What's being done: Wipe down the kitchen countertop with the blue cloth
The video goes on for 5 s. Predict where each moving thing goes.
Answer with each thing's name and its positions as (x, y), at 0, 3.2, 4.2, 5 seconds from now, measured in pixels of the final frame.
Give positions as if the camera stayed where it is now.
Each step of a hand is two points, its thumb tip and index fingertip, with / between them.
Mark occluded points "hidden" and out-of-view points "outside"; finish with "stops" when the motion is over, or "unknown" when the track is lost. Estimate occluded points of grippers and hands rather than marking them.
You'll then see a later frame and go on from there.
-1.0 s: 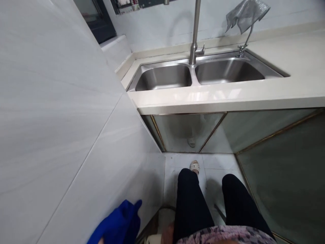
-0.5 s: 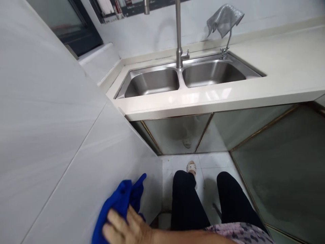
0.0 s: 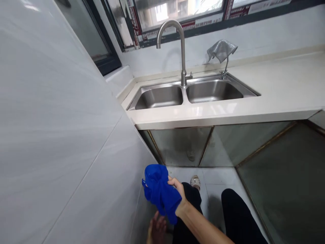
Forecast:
blue cloth: (160, 191) outside hidden hidden
left hand: (154, 213)/(161, 213) (272, 126)/(247, 124) unknown

